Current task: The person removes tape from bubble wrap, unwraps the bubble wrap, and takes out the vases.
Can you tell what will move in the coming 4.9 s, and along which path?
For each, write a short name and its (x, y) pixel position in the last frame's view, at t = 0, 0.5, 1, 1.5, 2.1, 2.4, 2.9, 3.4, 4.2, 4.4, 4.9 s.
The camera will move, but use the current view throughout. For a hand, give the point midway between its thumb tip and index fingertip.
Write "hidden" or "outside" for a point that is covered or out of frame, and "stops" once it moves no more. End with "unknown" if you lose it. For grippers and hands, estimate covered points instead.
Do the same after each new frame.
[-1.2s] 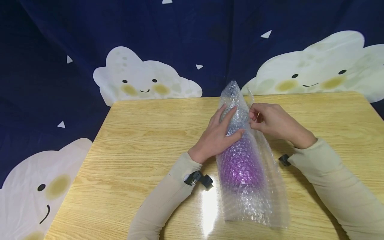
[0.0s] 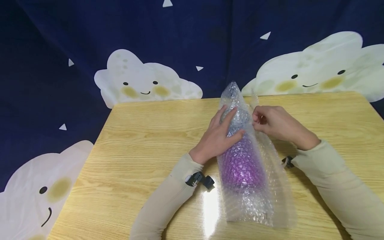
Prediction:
right hand: (257, 124) (258, 125) (262, 126) (264, 127) (268, 123) (270, 124) (273, 124) (277, 126) (281, 128) (282, 126) (285, 122)

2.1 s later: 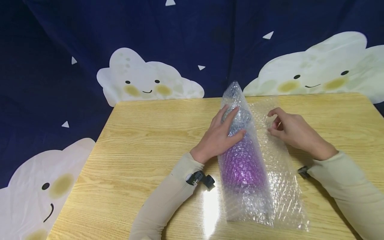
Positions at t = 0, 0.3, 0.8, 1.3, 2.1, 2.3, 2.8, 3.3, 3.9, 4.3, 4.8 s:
right hand: (270, 123) (272, 124) (274, 125) (279, 127) (283, 128) (283, 127) (287, 123) (286, 124) (273, 132) (269, 139) (267, 144)

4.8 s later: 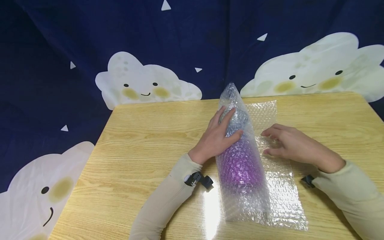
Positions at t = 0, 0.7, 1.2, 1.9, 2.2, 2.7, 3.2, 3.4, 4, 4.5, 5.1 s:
right hand: (264, 144) (264, 146) (263, 150) (263, 150) (263, 150) (263, 152) stops

